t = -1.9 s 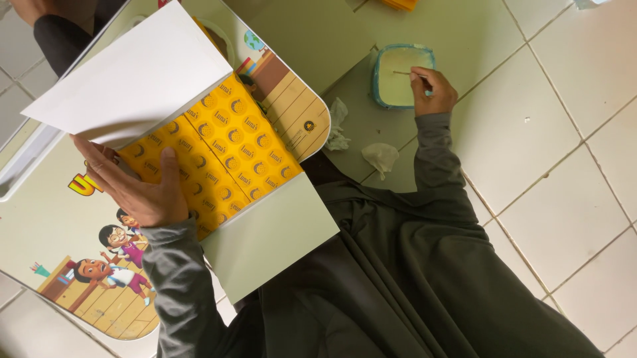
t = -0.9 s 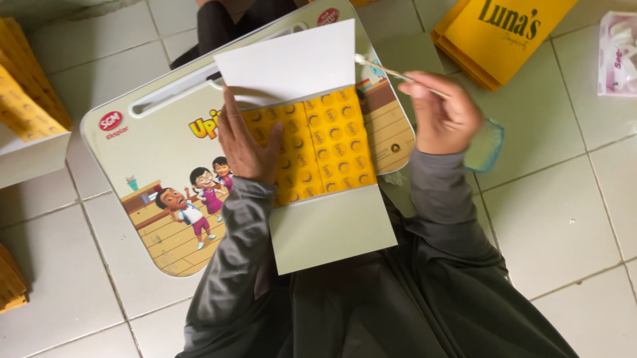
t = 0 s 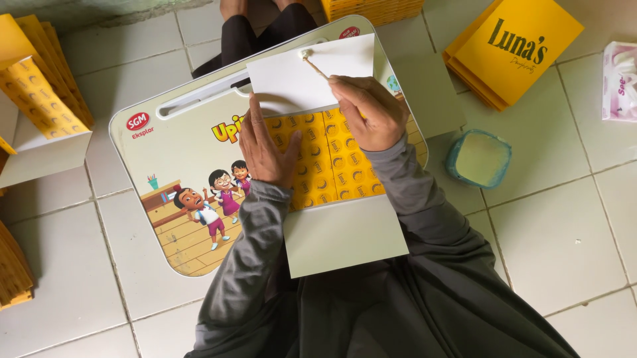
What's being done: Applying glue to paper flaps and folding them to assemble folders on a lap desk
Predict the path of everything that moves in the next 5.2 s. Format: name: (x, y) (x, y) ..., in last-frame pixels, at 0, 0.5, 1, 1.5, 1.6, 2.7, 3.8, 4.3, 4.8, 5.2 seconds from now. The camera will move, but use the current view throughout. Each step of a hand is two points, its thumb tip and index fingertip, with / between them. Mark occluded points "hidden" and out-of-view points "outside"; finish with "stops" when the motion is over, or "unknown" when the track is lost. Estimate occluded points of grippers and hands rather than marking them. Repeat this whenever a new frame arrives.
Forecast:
thin wooden glue applicator stick: (329, 79) (347, 72) (380, 70) (272, 90) (288, 84) (384, 62) (492, 161) (486, 165) (489, 160) (376, 115)
left hand: (295, 132)/(249, 96) (295, 132)/(249, 95) (295, 132)/(250, 97) (294, 131)/(250, 98) (295, 132)/(250, 98) (297, 130)/(250, 99) (294, 133)/(261, 107) (285, 148)/(258, 113) (282, 141)/(247, 113) (283, 140)/(246, 113)
right hand: (345, 90)/(331, 82) (362, 84)/(350, 78) (390, 77)/(381, 70) (292, 99)/(274, 97) (307, 96)/(289, 91) (394, 73)/(394, 63) (495, 160)/(493, 160) (494, 163)/(490, 164) (505, 163)/(502, 159) (396, 114)/(398, 107)

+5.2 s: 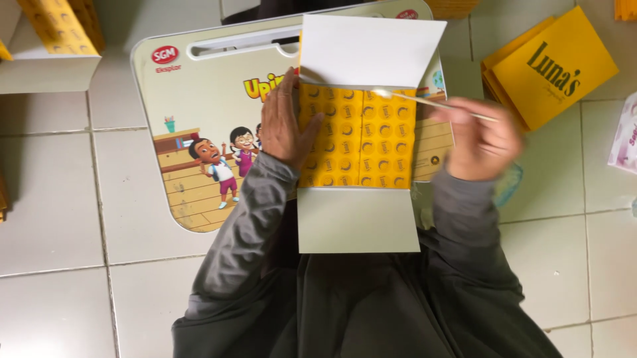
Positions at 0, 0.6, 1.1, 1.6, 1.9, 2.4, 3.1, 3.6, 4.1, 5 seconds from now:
thin wooden glue applicator stick: (435, 104) (343, 34) (332, 72) (328, 57) (322, 81) (328, 30) (324, 82) (328, 52) (410, 33) (495, 192)
left hand: (319, 111)/(289, 72) (320, 113)/(287, 74) (316, 116)/(286, 72) (318, 115)/(286, 74) (319, 114)/(286, 74) (318, 117)/(285, 72) (317, 116)/(285, 67) (319, 118)/(286, 69) (318, 118)/(285, 70) (328, 117)/(308, 74)
right hand: (459, 107)/(459, 101) (351, 31)/(349, 31) (346, 72)/(337, 66) (331, 54)/(332, 51) (325, 75)/(324, 76) (329, 26)/(330, 22) (329, 81)/(319, 73) (329, 48)/(328, 50) (436, 41)/(440, 35) (500, 190)/(497, 196)

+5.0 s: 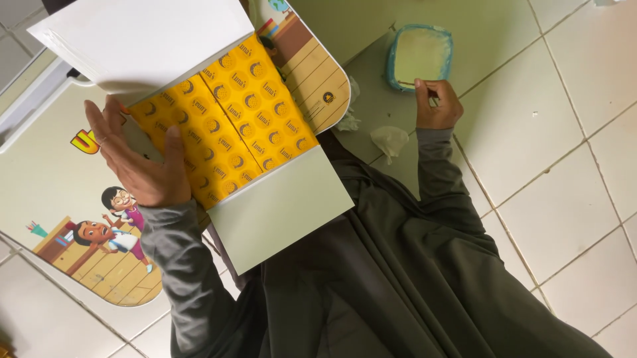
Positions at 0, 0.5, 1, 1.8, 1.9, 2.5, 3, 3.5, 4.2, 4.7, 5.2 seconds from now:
yellow patterned paper folder with white flaps: (227, 119) (227, 120) (225, 121) (217, 126) (215, 126) (216, 127) (218, 126) (217, 127) (219, 126) (217, 128) (215, 129)
thin wooden glue applicator stick: (416, 85) (421, 78) (424, 75) (116, 100) (112, 100) (102, 75) (33, 33) (109, 86) (130, 105) (56, 42) (124, 3)
right hand: (420, 80)/(421, 87) (441, 68)/(435, 79) (445, 60)/(443, 75) (121, 95)/(110, 92) (115, 98)/(106, 95) (107, 71)/(98, 72) (40, 30)/(23, 25) (112, 83)/(103, 82) (134, 102)/(114, 108) (62, 43)/(44, 41) (138, 2)/outside

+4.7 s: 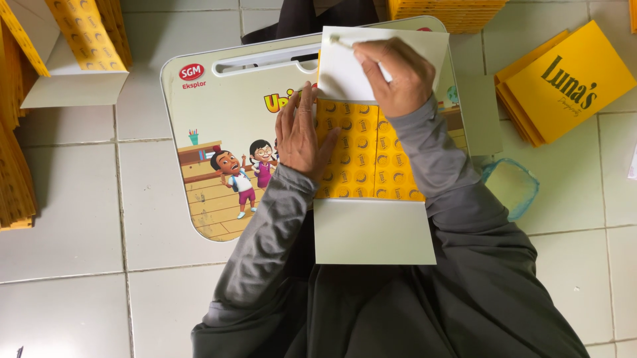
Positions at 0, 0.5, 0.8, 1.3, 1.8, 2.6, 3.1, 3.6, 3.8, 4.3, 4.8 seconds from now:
thin wooden glue applicator stick: (356, 49) (400, 50) (379, 55) (465, 62) (614, 176) (550, 206) (539, 199) stops
left hand: (336, 131)/(309, 87) (335, 130)/(306, 85) (334, 130)/(304, 85) (335, 129)/(306, 85) (339, 128)/(313, 89) (346, 135)/(332, 95) (330, 131)/(319, 90) (327, 126)/(308, 57) (323, 129)/(308, 56) (308, 130)/(337, 104) (342, 148)/(344, 114)
right hand: (360, 51)/(360, 46) (408, 54)/(410, 47) (389, 61)/(386, 59) (472, 70)/(478, 62) outside/(624, 190) (553, 216)/(553, 211) (566, 198)/(582, 192) (426, 124)/(454, 65) (428, 123)/(441, 94) (439, 130)/(424, 110) (415, 153)/(419, 113)

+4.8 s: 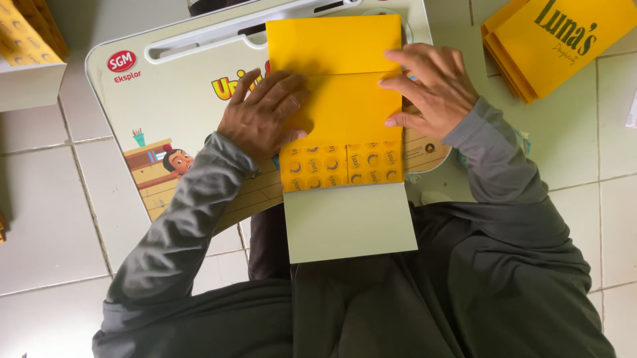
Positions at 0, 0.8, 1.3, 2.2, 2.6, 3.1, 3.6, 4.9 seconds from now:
yellow patterned paper folder with white flaps: (341, 134) (341, 137) (341, 136) (341, 135) (342, 134) (342, 132) (341, 94) (352, 92)
left hand: (305, 132)/(304, 92) (346, 119)/(348, 74) (307, 131)/(291, 78) (371, 140)/(363, 85) (337, 120)/(320, 78) (308, 136)/(276, 89) (311, 104)/(278, 54) (340, 152)/(297, 88)
right hand: (388, 128)/(389, 82) (368, 131)/(367, 88) (370, 143)/(365, 90) (376, 139)/(374, 87) (393, 136)/(390, 97) (395, 125)/(398, 85) (401, 91)/(407, 30) (600, 181)/(627, 171)

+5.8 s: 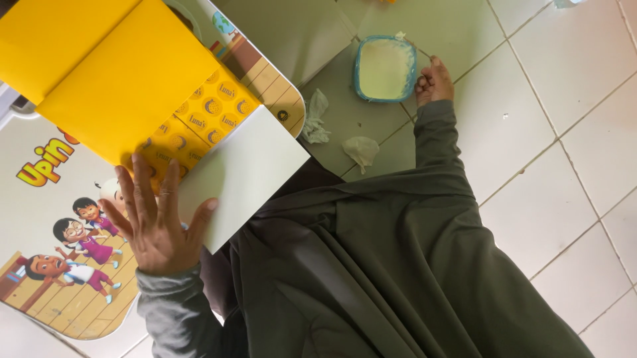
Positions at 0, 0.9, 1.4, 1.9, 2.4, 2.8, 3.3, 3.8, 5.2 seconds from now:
yellow patterned paper folder with white flaps: (159, 104) (160, 109) (158, 110) (146, 108) (147, 114) (147, 115) (147, 112) (147, 113) (155, 118)
thin wooden glue applicator stick: (421, 52) (396, 63) (396, 61) (378, 88) (341, 110) (311, 94) (333, 132) (307, 91) (330, 157)
left hand: (215, 200)/(172, 162) (217, 200)/(178, 168) (215, 201)/(179, 170) (204, 199)/(188, 166) (220, 205)/(178, 168) (222, 205)/(179, 168) (222, 204)/(180, 168) (221, 205)/(179, 168) (225, 206)/(184, 167)
right hand: (437, 59)/(432, 57) (405, 62)/(405, 56) (408, 58)/(409, 56) (388, 86)/(385, 84) (350, 101)/(350, 99) (309, 90)/(310, 87) (337, 121)/(336, 120) (307, 85)/(307, 83) (335, 154)/(331, 159)

